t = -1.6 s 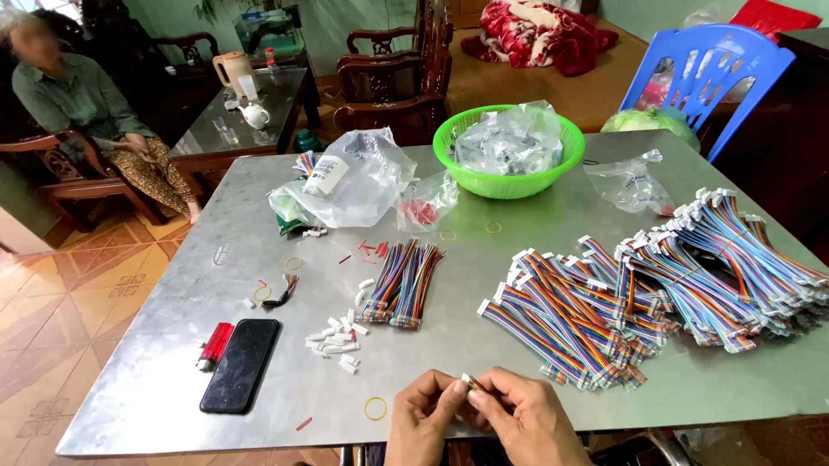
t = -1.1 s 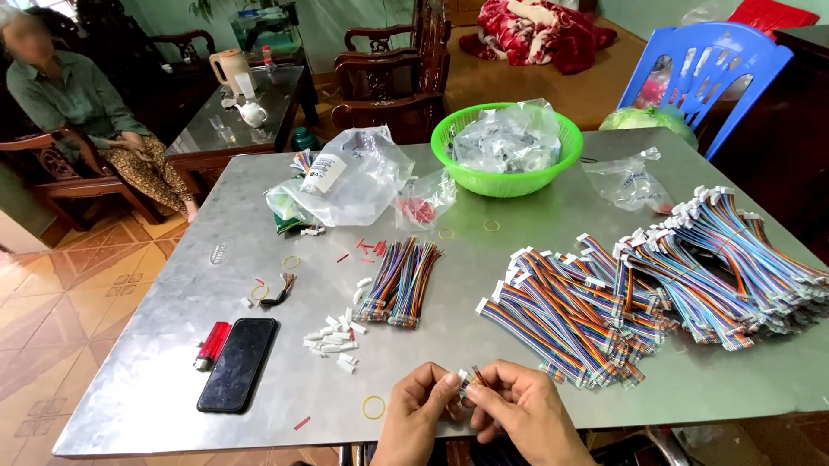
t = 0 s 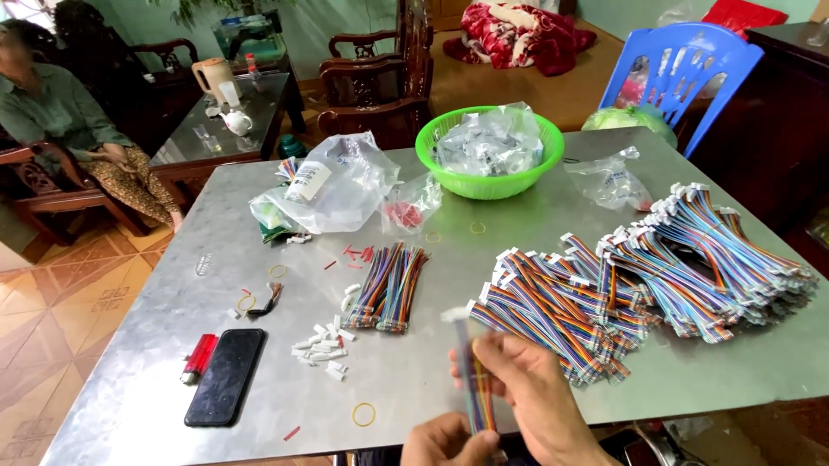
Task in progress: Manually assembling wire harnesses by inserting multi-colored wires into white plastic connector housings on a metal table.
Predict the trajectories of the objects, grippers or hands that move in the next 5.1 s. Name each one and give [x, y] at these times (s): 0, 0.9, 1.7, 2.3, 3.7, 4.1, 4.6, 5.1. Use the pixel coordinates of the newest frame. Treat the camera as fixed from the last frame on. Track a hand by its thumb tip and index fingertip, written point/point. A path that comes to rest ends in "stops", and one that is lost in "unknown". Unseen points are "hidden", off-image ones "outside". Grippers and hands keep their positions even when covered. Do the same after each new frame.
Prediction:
rainbow ribbon cable with white connector: [471, 378] [478, 390] [458, 439] [495, 439] [494, 433] [486, 413] [480, 410] [473, 399]
left hand: [495, 433]/[495, 443] [476, 437]/[456, 426] [452, 386]/[445, 396] [444, 389]/[444, 381] [459, 394]/[458, 378] stops
right hand: [477, 345]/[464, 355] [482, 359]/[481, 364] [453, 403]/[464, 419] [470, 384]/[475, 395] [475, 392]/[479, 406] [470, 392]/[473, 405] [469, 390]/[474, 404] [464, 399]/[460, 399]

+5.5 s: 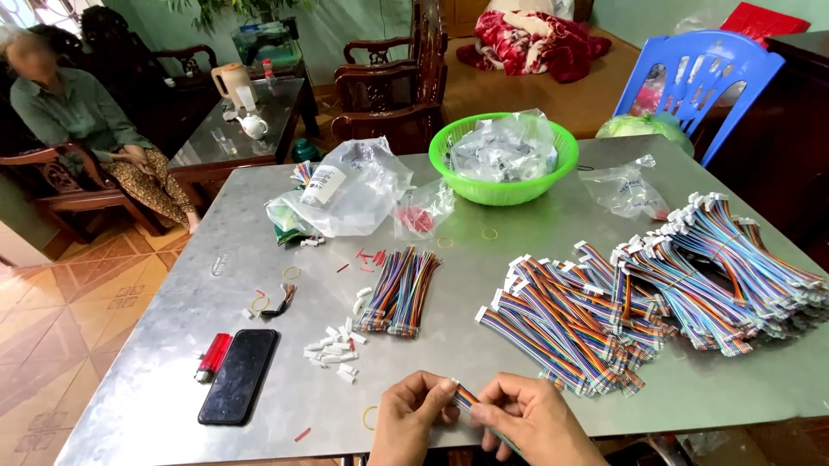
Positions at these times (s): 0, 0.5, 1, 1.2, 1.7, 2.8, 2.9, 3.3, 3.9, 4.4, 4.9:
rainbow ribbon cable with white connector: [495, 426] [509, 407] [528, 347] stops
rainbow ribbon cable: hidden hidden [393, 272] [403, 288] [458, 343] [491, 396] [492, 399] [484, 431] [481, 448] [497, 426] [501, 424]
left hand: [453, 381]/[454, 396] [414, 327]/[396, 316] [385, 297]/[392, 310] [421, 338]/[418, 339] [456, 385]/[451, 402] unknown
right hand: [471, 411]/[481, 421] [500, 395]/[515, 410] [525, 342]/[535, 357] [531, 297]/[542, 303] [454, 380]/[460, 393] [474, 366]/[475, 370] [477, 365]/[478, 365] [457, 399]/[478, 415] [454, 420]/[468, 434] [464, 397]/[460, 399] [470, 394]/[471, 402]

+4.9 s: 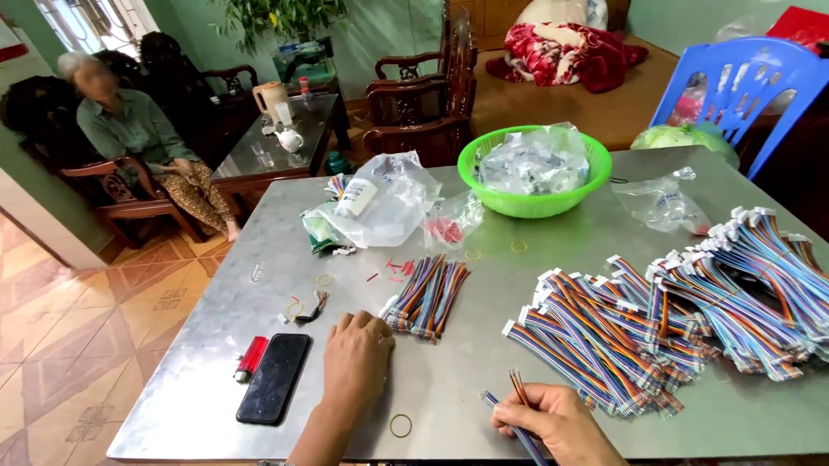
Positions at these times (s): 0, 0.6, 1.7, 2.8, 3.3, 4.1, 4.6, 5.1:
rainbow ribbon cable: [528, 440] [541, 434] [533, 435] [537, 434] [547, 443] [541, 429] [537, 429] [528, 424]
left hand: [390, 341]/[388, 338] [480, 393]/[479, 387] [475, 388]/[486, 379] [479, 391]/[487, 384] [482, 407]/[491, 385] [483, 398]/[490, 382] [481, 403]/[490, 384] [479, 390]/[488, 404]

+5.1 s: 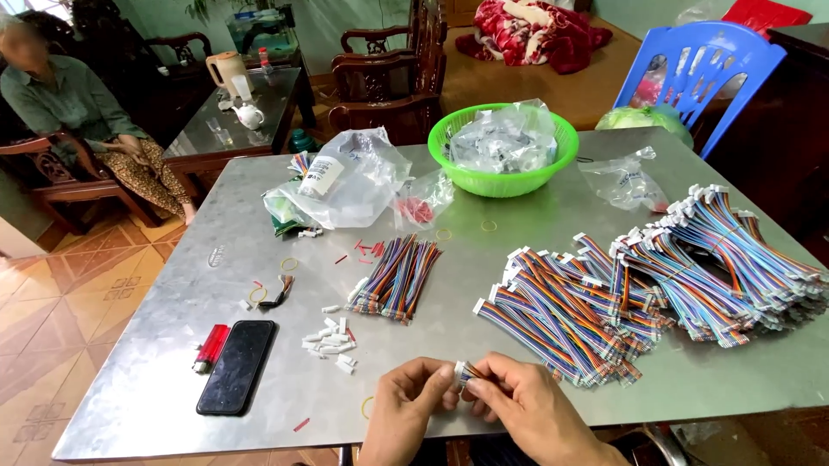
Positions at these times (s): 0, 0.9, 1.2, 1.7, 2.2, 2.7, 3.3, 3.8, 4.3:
rainbow ribbon cable: [499, 400] [489, 395] [476, 399] [474, 376] [466, 370] [456, 372] [471, 382] [480, 399] [471, 422]
white plastic connector housing: [461, 370] [460, 373] [463, 376] [451, 312] [444, 300] [423, 294] [454, 310] [436, 344] [451, 370]
left hand: [450, 369]/[459, 382] [454, 372]/[452, 391] [456, 373]/[454, 394] [498, 430]/[493, 433] [489, 432]/[464, 437] [484, 415]/[462, 424] unknown
right hand: [468, 384]/[467, 398] [460, 392]/[468, 402] [464, 388]/[471, 407] [476, 351]/[464, 362] [470, 400]/[472, 408] [464, 397]/[472, 407] [476, 355]/[474, 363] [474, 348]/[473, 357] [467, 382]/[474, 396]

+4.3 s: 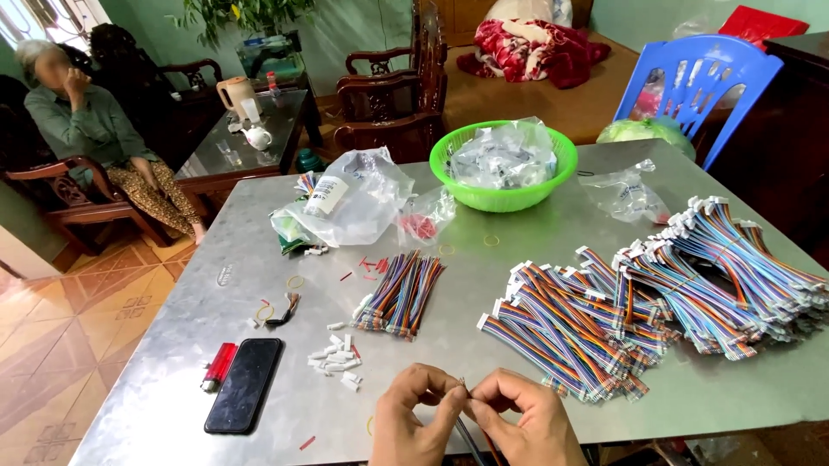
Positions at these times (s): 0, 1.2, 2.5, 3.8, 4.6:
rainbow ribbon cable: [475, 443] [476, 447] [479, 448] [475, 443] [505, 444]
white plastic connector housing: [455, 390] [458, 396] hidden hidden [459, 406]
left hand: [458, 391]/[459, 399] [458, 395]/[463, 404] [463, 396]/[463, 409] [460, 402]/[456, 409] [459, 408]/[463, 398]

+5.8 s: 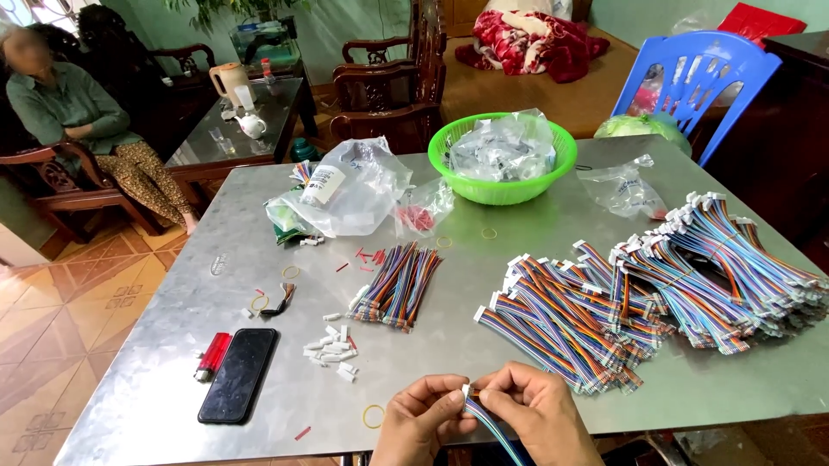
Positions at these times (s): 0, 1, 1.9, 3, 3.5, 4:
rainbow ribbon cable: [499, 434] [495, 429] [500, 428] [472, 410] [466, 412] [487, 423]
white plastic connector housing: [465, 391] [460, 387] [457, 383] [459, 388] [456, 383] [447, 384]
left hand: [464, 394]/[466, 385] [461, 394]/[461, 381] [458, 390]/[457, 379] [459, 393]/[461, 384] [452, 384]/[456, 395] [445, 377]/[445, 397]
right hand: [480, 394]/[486, 407] [480, 392]/[473, 397] [471, 394]/[473, 403] [468, 392]/[475, 408] [462, 401]/[466, 411] [463, 394]/[462, 404]

